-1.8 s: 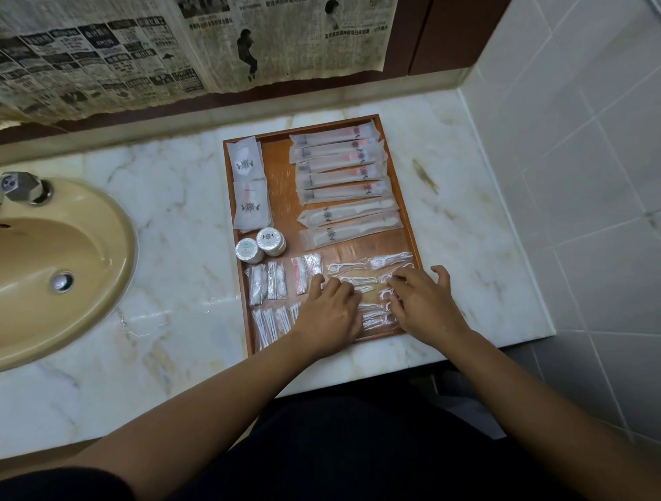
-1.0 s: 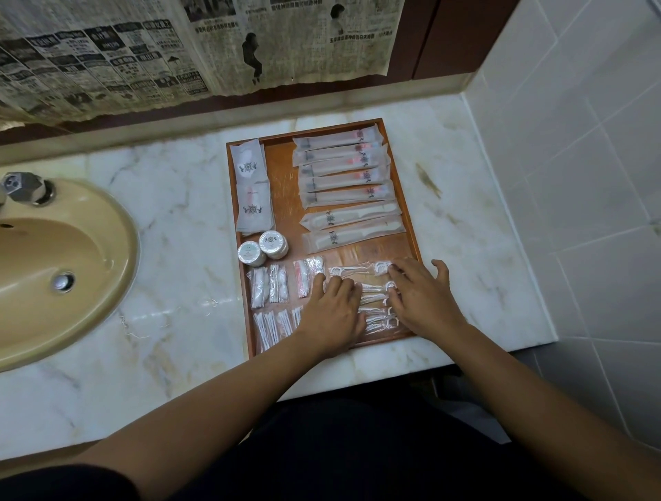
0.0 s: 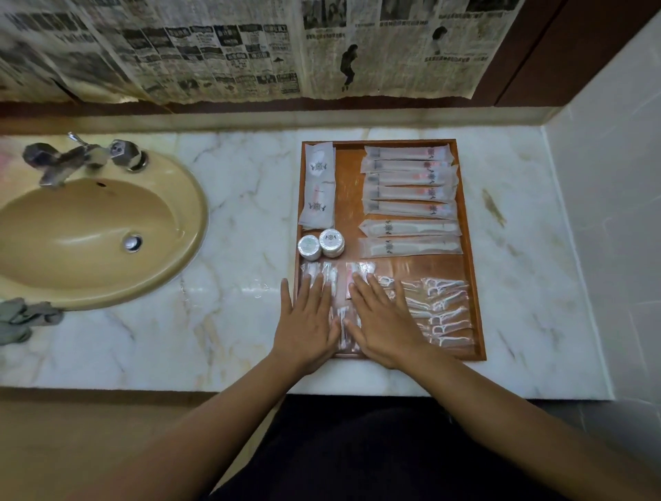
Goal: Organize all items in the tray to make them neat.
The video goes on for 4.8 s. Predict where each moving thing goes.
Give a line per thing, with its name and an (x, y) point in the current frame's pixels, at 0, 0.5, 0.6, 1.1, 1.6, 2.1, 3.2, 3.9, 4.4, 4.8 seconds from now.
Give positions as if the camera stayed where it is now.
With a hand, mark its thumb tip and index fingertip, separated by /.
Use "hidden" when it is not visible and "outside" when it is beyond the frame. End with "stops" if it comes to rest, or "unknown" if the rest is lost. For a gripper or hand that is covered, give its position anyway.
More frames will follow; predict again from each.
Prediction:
left hand: (335, 316)/(325, 287) (339, 316)/(326, 279) (336, 317)/(326, 280) (306, 330)/(310, 324) (307, 339)/(303, 338) (314, 353)/(319, 329) (313, 252)/(306, 244) (318, 254)/(304, 237) (315, 247)/(303, 235) (321, 244)/(306, 233)
right hand: (347, 315)/(353, 281) (351, 310)/(350, 276) (355, 309)/(350, 277) (365, 335)/(359, 330) (362, 342)/(339, 335) (356, 349)/(336, 329) (324, 252)/(334, 231) (327, 252)/(336, 227) (334, 246)/(342, 225) (331, 249)/(341, 226)

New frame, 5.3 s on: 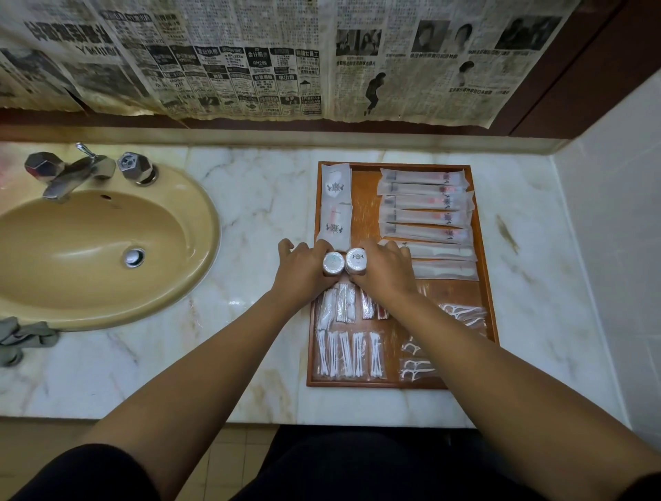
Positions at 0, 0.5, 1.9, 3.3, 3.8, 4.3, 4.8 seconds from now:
left hand: (342, 267)/(325, 257) (326, 257)/(319, 237) (319, 260)/(337, 241) (339, 274)/(336, 255) (344, 273)/(336, 252) (344, 273)/(334, 253) (321, 228)/(331, 213)
right hand: (349, 272)/(361, 250) (355, 265)/(359, 235) (360, 262)/(357, 242) (366, 269)/(366, 244) (350, 272)/(357, 250) (350, 271)/(355, 252) (361, 199)/(353, 184)

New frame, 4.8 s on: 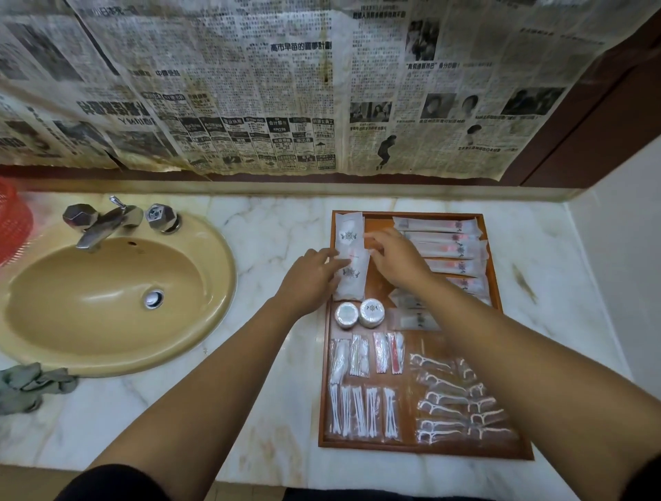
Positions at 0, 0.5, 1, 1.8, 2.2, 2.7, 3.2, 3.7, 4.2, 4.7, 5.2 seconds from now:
wrapped white comb: (417, 320) (417, 320) (417, 320) (417, 320) (417, 320) (417, 320) (417, 320) (417, 320) (417, 320) (417, 320) (446, 323)
left hand: (335, 278)/(344, 262) (336, 279)/(346, 266) (338, 275)/(346, 266) (325, 270)/(340, 280) (329, 268)/(340, 276) (334, 252)/(338, 259) (410, 219)/(398, 211) (411, 230)/(397, 214) (407, 253)/(391, 238) (412, 263)/(393, 247) (419, 296)/(405, 268)
right hand: (374, 250)/(365, 234) (359, 236)/(340, 232) (357, 237)/(343, 231) (367, 276)/(354, 277) (369, 273)/(367, 269) (366, 243)/(367, 225) (508, 270)/(507, 251) (498, 275)/(496, 250) (502, 279)/(490, 256) (506, 285)/(494, 262) (498, 310)/(500, 283)

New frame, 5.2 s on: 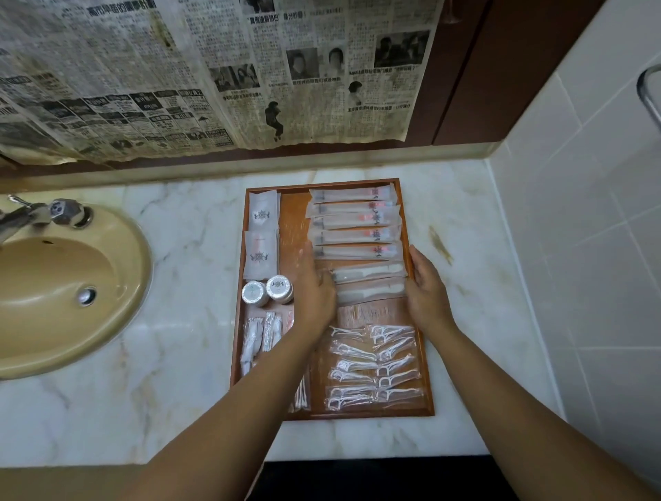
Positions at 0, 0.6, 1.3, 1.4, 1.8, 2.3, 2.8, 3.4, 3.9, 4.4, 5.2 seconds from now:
left hand: (322, 269)/(307, 241) (324, 311)/(339, 284) (335, 310)/(339, 281) (331, 305)/(338, 279) (332, 291)/(321, 259) (329, 289)/(312, 261) (331, 293)/(317, 265) (257, 346)/(260, 326) (264, 355)/(268, 338) (244, 358)/(238, 334) (248, 355)/(246, 346)
right hand: (402, 275)/(407, 247) (383, 301)/(380, 280) (378, 307)/(379, 286) (379, 304)/(378, 288) (383, 300)/(385, 274) (410, 285)/(413, 262) (399, 291)/(405, 261) (316, 348)/(305, 329) (302, 355)/(287, 340) (288, 350)/(280, 339) (283, 352)/(276, 344)

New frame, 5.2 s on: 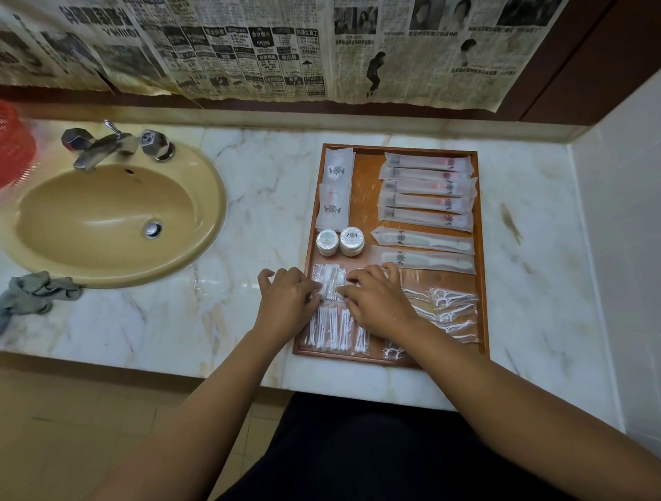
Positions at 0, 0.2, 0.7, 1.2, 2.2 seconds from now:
left hand: (315, 297)/(314, 289) (322, 298)/(317, 289) (325, 293)/(309, 296) (318, 343)/(320, 317) (301, 319)/(295, 285)
right hand: (349, 299)/(342, 291) (348, 300)/(342, 292) (349, 302)/(338, 292) (360, 340)/(347, 317) (392, 313)/(395, 288)

